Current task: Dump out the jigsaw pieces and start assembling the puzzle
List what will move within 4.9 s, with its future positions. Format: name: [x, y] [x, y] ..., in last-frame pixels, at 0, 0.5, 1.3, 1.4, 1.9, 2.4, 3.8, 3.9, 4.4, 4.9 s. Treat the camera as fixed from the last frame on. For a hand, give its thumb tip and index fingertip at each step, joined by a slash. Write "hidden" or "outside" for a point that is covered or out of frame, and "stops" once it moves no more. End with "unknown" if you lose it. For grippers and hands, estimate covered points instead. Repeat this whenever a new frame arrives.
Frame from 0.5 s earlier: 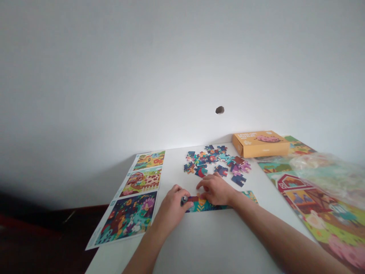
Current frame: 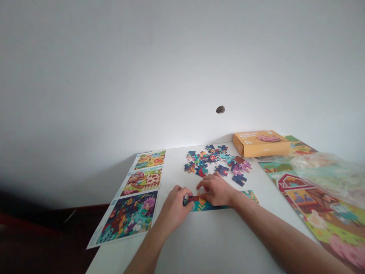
assembled row of puzzle pieces: [205, 204] [205, 204] [205, 204] [205, 204] [206, 203] [206, 212] stops
left hand: [189, 203]/[192, 198] [189, 203]/[192, 198] [188, 203]/[192, 198] [188, 204]/[192, 198] [187, 207]/[193, 198] [185, 214]/[191, 205] [224, 237]/[224, 209] [239, 253]/[231, 214] [245, 268]/[230, 215] [244, 261]/[231, 215]
right hand: [202, 196]/[198, 191] [210, 199]/[200, 195] [214, 201]/[200, 195] [213, 201]/[200, 195] [212, 199]/[202, 193] [211, 191]/[205, 186] [209, 180]/[205, 179] [209, 177]/[206, 176] [211, 176]/[207, 173] [213, 175]/[210, 172]

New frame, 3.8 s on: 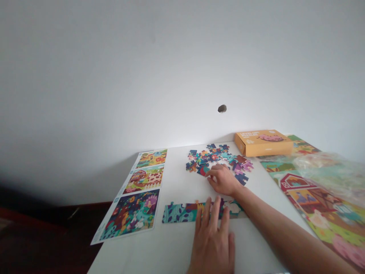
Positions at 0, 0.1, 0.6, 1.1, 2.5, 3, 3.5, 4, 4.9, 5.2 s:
navy puzzle piece with orange detail: hidden hidden hidden hidden [220, 165] [205, 176] [205, 175] [206, 175] [212, 167] [221, 164]
left hand: [226, 235]/[226, 208] [240, 252]/[232, 212] [247, 266]/[231, 213] [246, 259]/[232, 214] [204, 194]/[205, 182] [203, 180]/[200, 174] [201, 178]/[198, 169] [203, 178]/[200, 168] [209, 183]/[207, 172] [227, 208]/[223, 200]
right hand: [210, 178]/[207, 178] [211, 176]/[207, 175] [213, 174]/[208, 172] [215, 174]/[211, 171] [215, 167]/[219, 168] [209, 173]/[210, 179] [208, 178]/[209, 182] [208, 177]/[212, 182] [216, 167]/[213, 164] [226, 163]/[224, 160]

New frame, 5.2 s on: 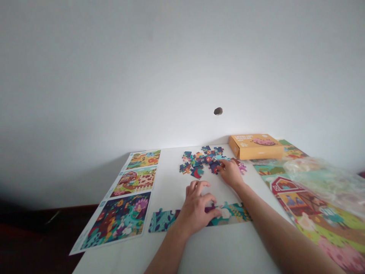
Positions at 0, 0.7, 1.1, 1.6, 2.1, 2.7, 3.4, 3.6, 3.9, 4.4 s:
left hand: [220, 212]/[216, 204] [221, 215]/[220, 208] [200, 196]/[194, 180] [169, 193]/[157, 187] [209, 229]/[214, 211] [196, 226]/[207, 219] [196, 226]/[203, 224] [196, 226]/[203, 224] [196, 227]/[204, 224] [199, 225]/[205, 223]

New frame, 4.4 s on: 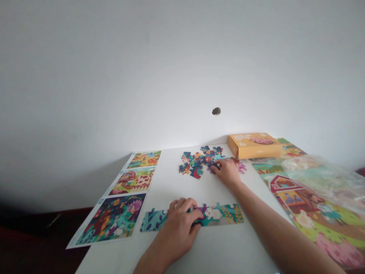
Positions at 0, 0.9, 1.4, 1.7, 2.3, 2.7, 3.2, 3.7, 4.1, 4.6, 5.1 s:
red and teal puzzle piece: [196, 173] [200, 179] [199, 182] [200, 182] [198, 185] [192, 194] stops
left hand: [198, 224]/[204, 222] [201, 224]/[203, 224] [201, 220]/[204, 221] [193, 207]/[194, 202] [188, 204]/[189, 185] [188, 201]/[192, 183] [188, 200]/[190, 185] [188, 202]/[189, 184] [187, 199]/[188, 184] stops
right hand: [214, 167]/[215, 164] [202, 187]/[196, 176] [204, 186]/[197, 173] [202, 186]/[198, 174] [201, 186]/[193, 172] [194, 190]/[190, 182] [195, 190]/[190, 179] [196, 191]/[192, 178] [194, 190]/[193, 190] [195, 190]/[196, 194] [195, 188]/[198, 194]

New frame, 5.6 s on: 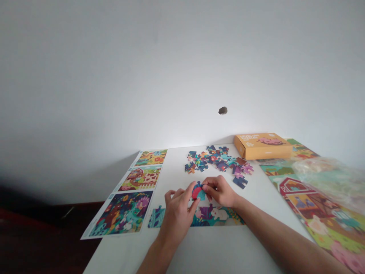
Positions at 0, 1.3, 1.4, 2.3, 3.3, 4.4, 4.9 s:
red and teal puzzle piece: [198, 192] [216, 170] [215, 171] [213, 173] [212, 171] stops
left hand: [196, 197]/[196, 183] [213, 227]/[219, 215] [213, 227]/[220, 216] [214, 229]/[220, 216] [213, 227]/[220, 217] stops
right hand: [201, 188]/[204, 194] [220, 167]/[224, 170] [219, 167]/[223, 169] [214, 175]/[213, 172] [215, 173]/[211, 169] [228, 166]/[226, 163] [223, 167]/[223, 167]

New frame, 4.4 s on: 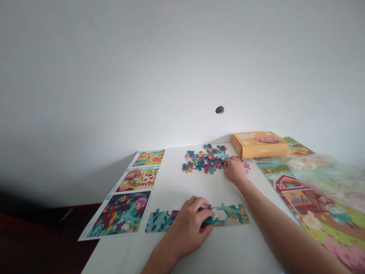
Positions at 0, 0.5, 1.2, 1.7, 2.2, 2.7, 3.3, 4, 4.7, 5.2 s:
red and teal puzzle piece: [209, 169] [209, 169] [201, 174] [202, 175] [202, 175] [202, 175] [202, 175] hidden hidden hidden
right hand: [225, 165]/[223, 162] [220, 166]/[221, 166] [204, 181]/[202, 171] [204, 177]/[209, 166] [212, 169]/[215, 159] [207, 172]/[206, 164] [203, 181]/[200, 170] [204, 179]/[200, 163] [201, 180]/[199, 169] [204, 179]/[205, 172]

